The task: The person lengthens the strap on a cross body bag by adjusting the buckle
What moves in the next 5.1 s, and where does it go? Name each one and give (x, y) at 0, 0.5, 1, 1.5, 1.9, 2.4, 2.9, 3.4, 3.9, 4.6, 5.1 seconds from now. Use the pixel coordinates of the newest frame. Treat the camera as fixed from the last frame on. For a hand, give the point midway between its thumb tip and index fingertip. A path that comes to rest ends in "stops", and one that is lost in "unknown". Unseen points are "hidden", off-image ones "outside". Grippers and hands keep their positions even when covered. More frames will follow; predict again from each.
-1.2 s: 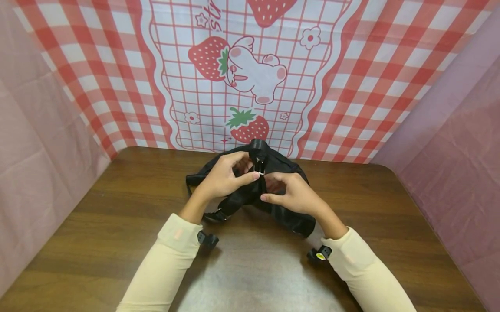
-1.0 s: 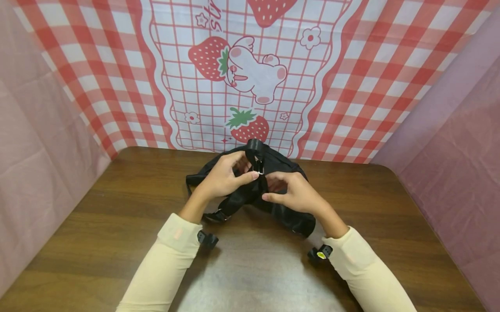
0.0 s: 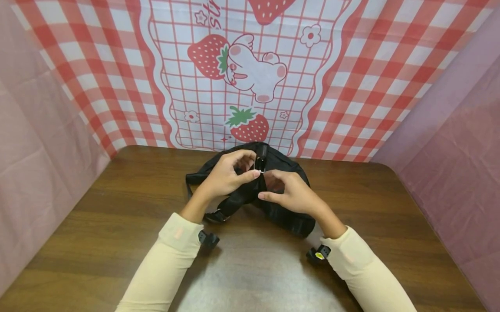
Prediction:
left hand: (263, 165) (262, 164) (260, 165) (259, 163) (260, 164) (260, 164) (257, 162) (250, 158) (253, 160) (268, 172) (267, 174)
right hand: (264, 187) (266, 183) (267, 188) (269, 190) (267, 184) (266, 184) (267, 186) (268, 188) (268, 185) (272, 174) (271, 178)

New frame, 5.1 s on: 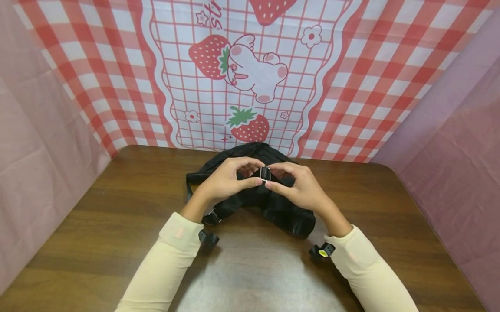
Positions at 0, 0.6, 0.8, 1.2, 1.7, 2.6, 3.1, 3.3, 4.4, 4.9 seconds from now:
left hand: (268, 174) (267, 173) (263, 176) (258, 181) (257, 183) (260, 180) (258, 179) (259, 179) (257, 182) (257, 183)

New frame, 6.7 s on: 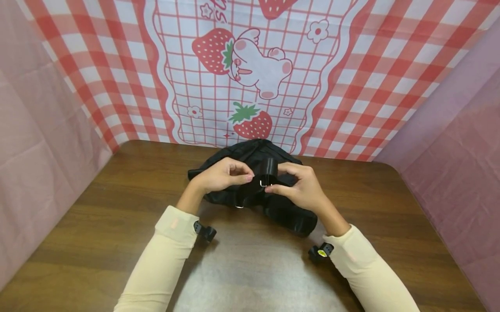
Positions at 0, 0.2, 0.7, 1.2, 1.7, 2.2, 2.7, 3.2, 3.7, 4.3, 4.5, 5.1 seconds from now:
black crossbody bag with adjustable strap: (257, 179) (257, 180) (258, 180) (257, 179) (257, 183) (257, 182) (257, 179) (257, 180) (257, 184) (258, 188) stops
left hand: (257, 179) (257, 179) (258, 178) (254, 181) (259, 177) (261, 174) (255, 183) (252, 184) (259, 176) (265, 174) (266, 175) (269, 175)

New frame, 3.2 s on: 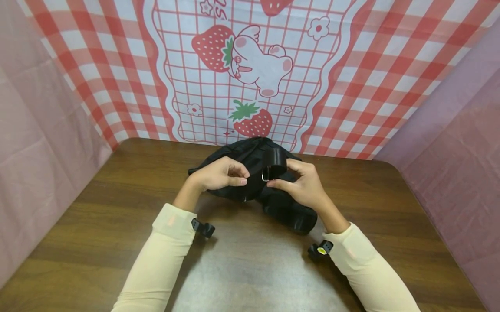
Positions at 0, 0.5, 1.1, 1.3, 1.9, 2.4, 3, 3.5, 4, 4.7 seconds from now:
black crossbody bag with adjustable strap: (257, 178) (257, 182) (258, 186) (258, 187) (259, 189) (257, 185) (258, 182) (258, 179) (257, 176) (257, 182)
left hand: (252, 182) (259, 174) (265, 172) (266, 173) (269, 173) (266, 169) (262, 169) (258, 166) (248, 158) (263, 167)
right hand: (274, 178) (273, 181) (274, 175) (273, 174) (275, 174) (269, 180) (268, 183) (268, 183) (269, 191) (267, 185)

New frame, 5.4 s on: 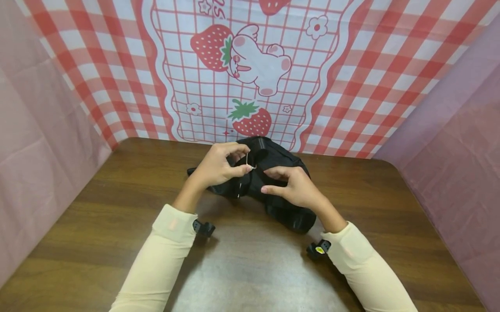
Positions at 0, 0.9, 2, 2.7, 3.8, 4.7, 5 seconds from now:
left hand: (255, 160) (267, 166) (254, 157) (253, 158) (238, 148) (238, 183) (238, 206)
right hand: (267, 181) (266, 189) (267, 183) (269, 186) (271, 191) (274, 200) (277, 204)

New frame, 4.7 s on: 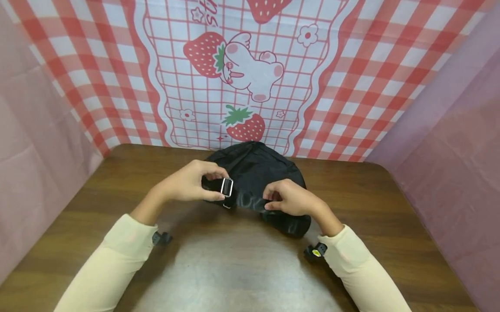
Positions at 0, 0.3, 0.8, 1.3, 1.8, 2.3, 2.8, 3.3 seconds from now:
left hand: (232, 189) (233, 212) (232, 243) (212, 203) (195, 206) (164, 189) (167, 211) (154, 204)
right hand: (269, 205) (272, 209) (275, 212) (265, 219) (263, 239) (258, 251) (260, 232) (289, 218)

